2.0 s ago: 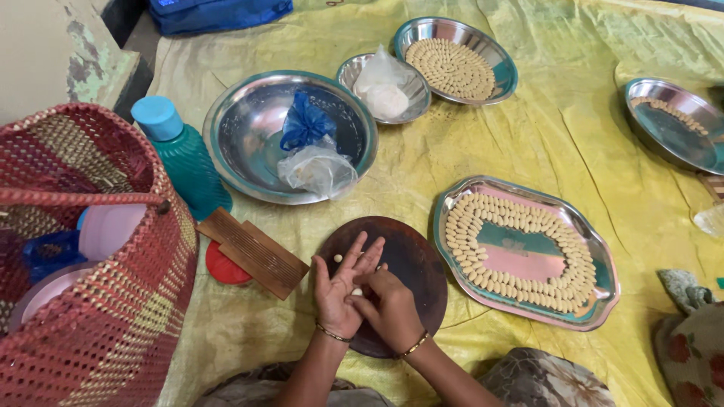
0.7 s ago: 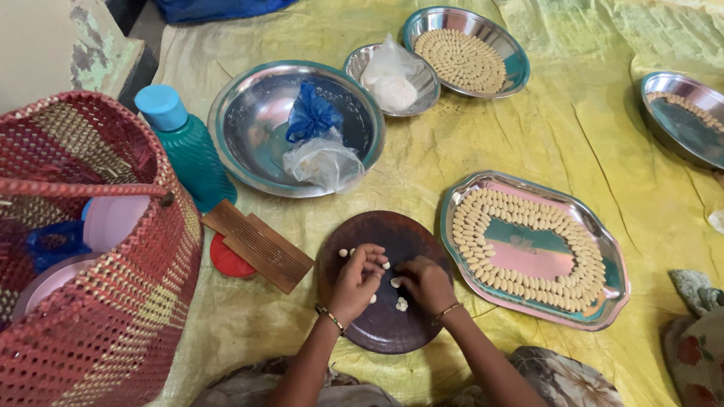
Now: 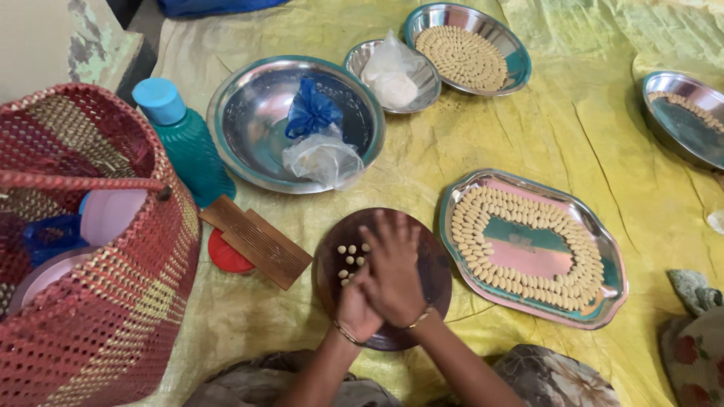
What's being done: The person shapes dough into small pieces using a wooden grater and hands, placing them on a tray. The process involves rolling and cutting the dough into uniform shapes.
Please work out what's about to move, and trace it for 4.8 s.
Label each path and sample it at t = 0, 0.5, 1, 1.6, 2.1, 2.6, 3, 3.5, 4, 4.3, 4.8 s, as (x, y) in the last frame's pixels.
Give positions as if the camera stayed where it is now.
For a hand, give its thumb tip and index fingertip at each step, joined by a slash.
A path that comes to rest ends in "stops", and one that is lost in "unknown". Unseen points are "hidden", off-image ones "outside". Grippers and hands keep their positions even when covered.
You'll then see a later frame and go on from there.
small dough ball: (400, 301) (400, 301) (400, 301) (400, 301) (398, 301) (395, 301) (377, 297) hidden hidden hidden hidden
left hand: (355, 255)/(385, 243) (344, 281)/(385, 243) (349, 259)/(401, 243) (335, 255)/(380, 255) (369, 272)/(367, 265) (381, 266)/(380, 267) (348, 257)/(389, 248) (362, 273)/(399, 256) (362, 277)/(404, 263) (368, 287)/(423, 271) (362, 276)/(420, 268)
right hand: (356, 267)/(372, 231) (351, 261)/(378, 226) (329, 336)/(321, 273) (391, 267)/(392, 233) (402, 304)/(402, 290) (394, 304)/(393, 294) (395, 287)/(394, 275) (368, 310)/(368, 267) (376, 314)/(373, 267) (354, 361)/(349, 297) (344, 359)/(338, 296)

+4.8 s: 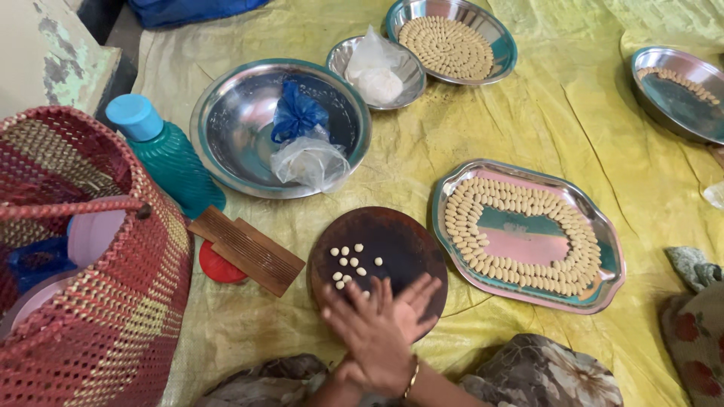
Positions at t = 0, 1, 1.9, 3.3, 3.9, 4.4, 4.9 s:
ridged wooden board: (248, 251) (248, 251) (248, 251) (366, 282) (435, 258) (440, 251) (437, 252)
small dough ball: (365, 294) (365, 294) (365, 294) hidden (348, 274) hidden hidden
small dough ball: hidden (382, 321) (418, 269) hidden hidden hidden hidden
left hand: (359, 276)/(416, 264) (342, 263)/(407, 260) (298, 241)/(302, 231) (405, 312)/(396, 298) (358, 274)/(305, 243) (355, 262)/(321, 224) (365, 246)/(356, 230)
right hand: (344, 361)/(334, 299) (393, 281)/(397, 243) (415, 275)/(415, 265) (407, 279)/(399, 279) (472, 245)/(464, 255) stops

